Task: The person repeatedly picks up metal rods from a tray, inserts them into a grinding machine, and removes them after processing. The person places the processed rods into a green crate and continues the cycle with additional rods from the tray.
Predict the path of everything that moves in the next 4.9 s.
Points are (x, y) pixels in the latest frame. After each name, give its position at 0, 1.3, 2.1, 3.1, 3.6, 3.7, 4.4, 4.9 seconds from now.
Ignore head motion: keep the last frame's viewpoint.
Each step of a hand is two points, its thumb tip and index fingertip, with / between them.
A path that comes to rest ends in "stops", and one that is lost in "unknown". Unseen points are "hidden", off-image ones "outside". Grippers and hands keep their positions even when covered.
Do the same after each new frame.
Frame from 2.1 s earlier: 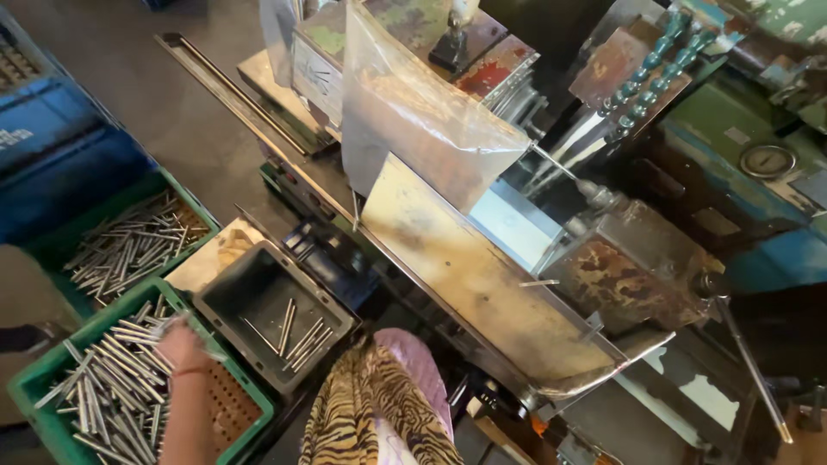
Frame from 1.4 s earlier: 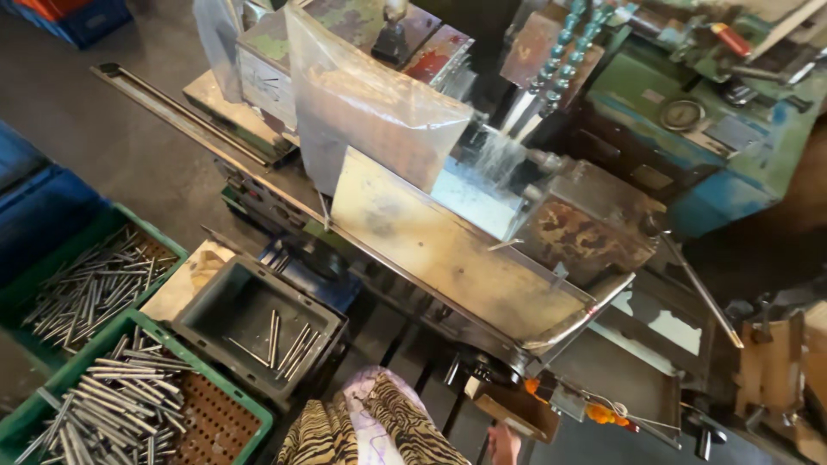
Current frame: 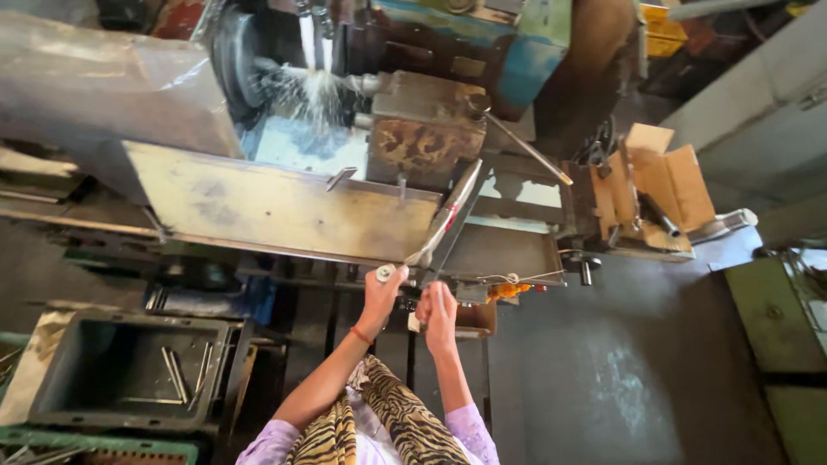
metal clamp ring with screw handle: (393, 271) (473, 265) (441, 268) (462, 285) (437, 286) (429, 281) (429, 278) (468, 280)
left hand: (407, 271)/(397, 288) (229, 312)/(228, 306) (351, 291)/(347, 281) (460, 294)/(457, 281) (428, 289)/(428, 281) (421, 287)/(423, 279) (423, 283)/(424, 278) (464, 278)/(460, 267)
right hand: (433, 284)/(424, 296) (482, 277)/(485, 274) (454, 272)/(452, 267) (486, 278)/(477, 276) (459, 277)/(450, 277) (453, 276)/(444, 276) (454, 276)/(446, 275) (486, 269)/(476, 273)

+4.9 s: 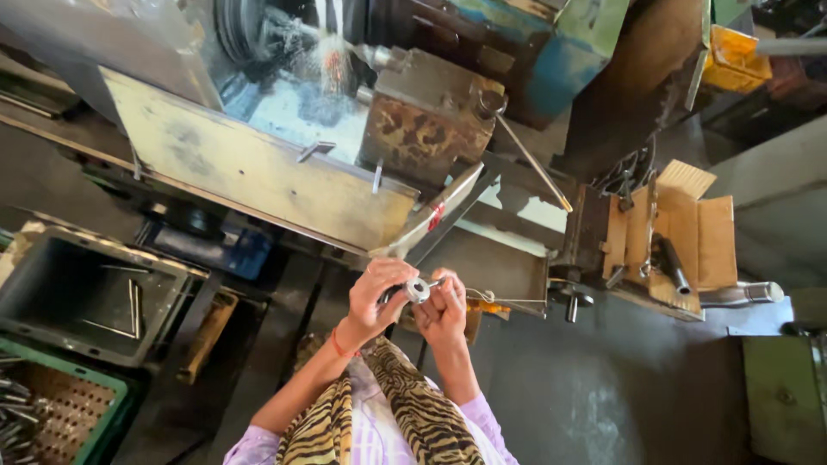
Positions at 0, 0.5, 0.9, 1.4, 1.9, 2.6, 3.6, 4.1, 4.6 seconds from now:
metal clamp ring with screw handle: (421, 289) (460, 320) (456, 302) (400, 264) (380, 256) (386, 254) (359, 247) (336, 239) (380, 221)
left hand: (411, 288)/(406, 275) (457, 320)/(457, 312) (450, 315)/(455, 286) (386, 263)/(393, 259) (359, 252)/(373, 251) (368, 254)/(381, 252) unknown
right hand: (450, 281)/(438, 283) (485, 302)/(469, 299) (486, 291)/(471, 293) (429, 270)/(421, 267) (408, 264)/(401, 260) (413, 264)/(406, 260) (380, 260)/(378, 255) (356, 250)/(357, 246) (399, 240)/(401, 233)

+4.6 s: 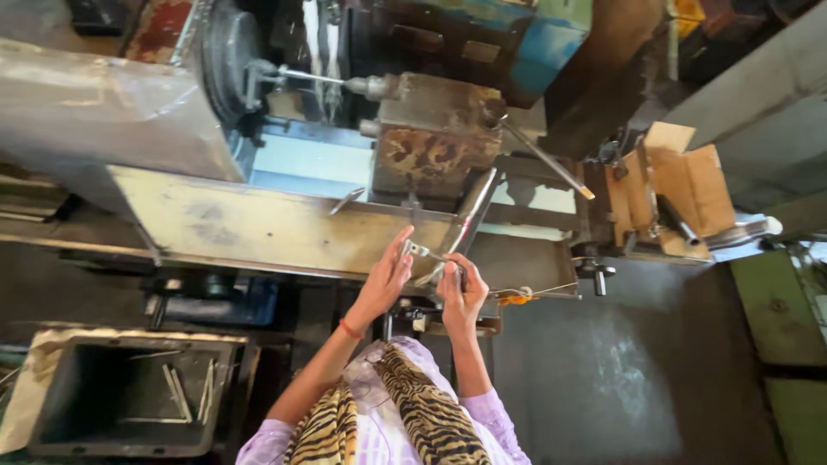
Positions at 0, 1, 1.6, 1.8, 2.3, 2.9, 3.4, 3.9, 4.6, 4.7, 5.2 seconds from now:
metal clamp ring with screw handle: (423, 252) (429, 277) (448, 267) (464, 270) (431, 250) (360, 248) (366, 146) (301, 92) (276, 94) stops
steel rod: hidden (417, 286) (437, 273) (452, 272) (406, 293) (342, 285) (355, 196) (322, 120) (306, 105) stops
left hand: (404, 261)/(405, 236) (439, 289)/(438, 270) (469, 271)/(461, 263) (487, 274)/(477, 264) (445, 250)/(442, 247) (373, 244)/(366, 242) (378, 143)/(375, 144) (314, 73)/(303, 70) (297, 71)/(283, 69) (297, 72)/(284, 71) (294, 71)/(278, 76)
right hand: (448, 266)/(445, 258) (462, 266)/(460, 288) (476, 284)/(478, 280) (497, 288)/(492, 280) (458, 280)/(466, 285) (394, 278)/(395, 280) (441, 178)/(451, 188) (576, 173)/(579, 195) (584, 174)/(584, 190) (580, 178)/(582, 195) (586, 184)/(589, 203)

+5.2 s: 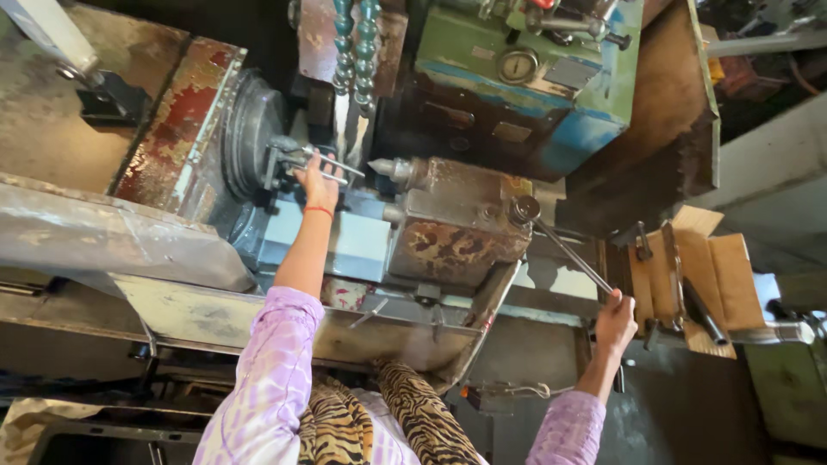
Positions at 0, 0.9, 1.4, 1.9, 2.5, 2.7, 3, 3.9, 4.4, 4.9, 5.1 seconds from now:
metal clamp ring with screw handle: (295, 163) (306, 150) (305, 148) (305, 152) (304, 157) (304, 157) (304, 157) hidden hidden hidden hidden
metal clamp ring with screw handle: (306, 151) (298, 163) (296, 160) (276, 150) (365, 342) (369, 348) (382, 376) (420, 336) (409, 363) (392, 371) (404, 372)
steel rod: (337, 164) (326, 171) (325, 171) (301, 190) (365, 344) (365, 348) (380, 381) outside hidden hidden hidden
steel rod: (323, 174) (338, 156) (339, 156) (337, 158) (337, 158) (337, 158) (337, 158) hidden hidden hidden hidden
left hand: (316, 142)/(299, 143) (315, 140)/(300, 138) (317, 140)/(300, 139) (305, 163)/(302, 176) (390, 335)/(375, 350) (394, 335)/(381, 354) (402, 354)/(381, 363) (190, 457)/(183, 456) unknown
right hand: (616, 284)/(617, 301) (610, 290)/(610, 310) (595, 298)/(615, 296) (499, 398)/(488, 404) (439, 359)/(424, 362) (420, 350)/(405, 352) (421, 354)/(406, 355) (438, 344)/(439, 336) (426, 374)/(429, 365) (407, 378)/(411, 369) (419, 379)/(421, 371)

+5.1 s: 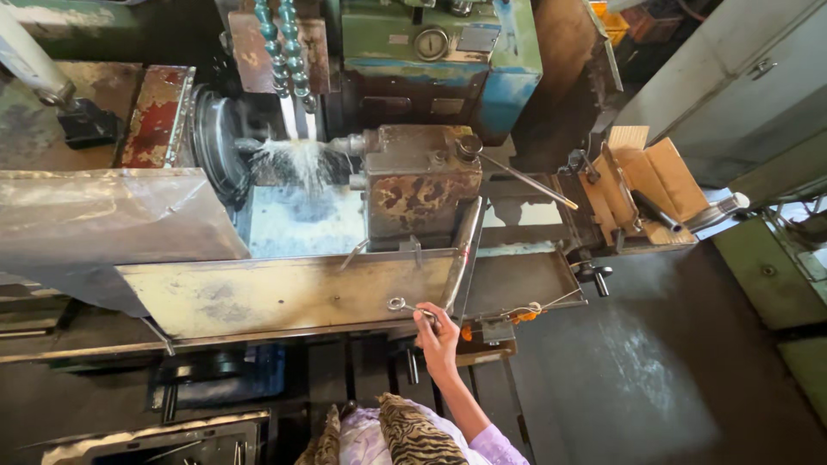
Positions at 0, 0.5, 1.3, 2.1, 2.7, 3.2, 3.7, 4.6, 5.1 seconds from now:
metal clamp ring with screw handle: (401, 305) (418, 289) (430, 328) (420, 304) (414, 306) (424, 311) (417, 298) (405, 315) (328, 240)
steel rod: hidden (387, 312) (426, 331) (399, 348) (409, 310) (418, 317) (394, 338) (392, 339) (321, 288)
left hand: (210, 416)/(208, 426) (390, 317)/(390, 312) (438, 340)/(436, 322) (428, 301)/(427, 305) (432, 306)/(428, 302) (443, 312)/(435, 308) (430, 298)/(428, 298) (418, 309)/(412, 308) (341, 239)/(342, 244)
right hand: (417, 315)/(418, 309) (436, 305)/(437, 296) (452, 319)/(450, 328) (448, 318)/(452, 312) (439, 317)/(447, 308) (455, 322)/(452, 312) (441, 325)/(444, 331) (446, 341)/(445, 341) (428, 272)/(444, 274)

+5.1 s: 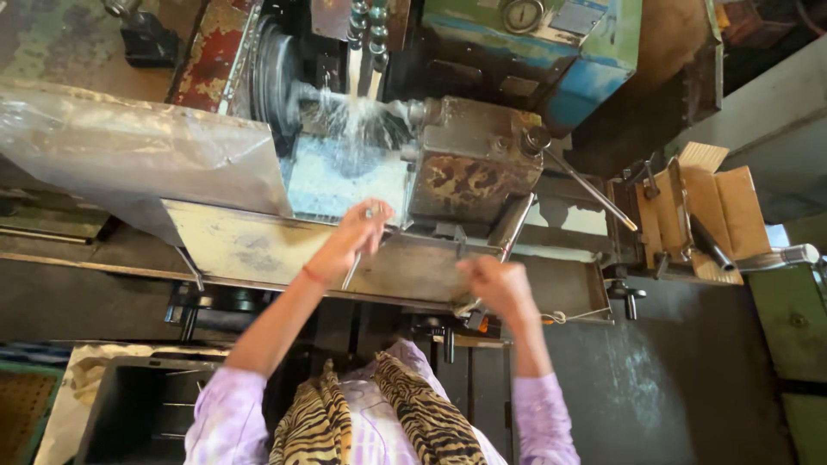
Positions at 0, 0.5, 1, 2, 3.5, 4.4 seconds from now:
metal clamp ring with screw handle: (371, 212) (338, 119) hidden hidden (330, 103) (323, 94)
steel rod: (355, 258) (365, 147) (366, 146) (367, 135) (359, 116) (357, 101)
left hand: (385, 214)/(384, 218) (357, 103)/(347, 106) (353, 105)/(351, 102) (352, 99)/(342, 95) (350, 96)/(328, 95) (335, 75)/(325, 82)
right hand: (466, 265)/(481, 271) (619, 191)/(623, 207) (625, 198)/(622, 213) (622, 204)/(621, 220) (626, 197)/(623, 211) (633, 253)/(617, 263)

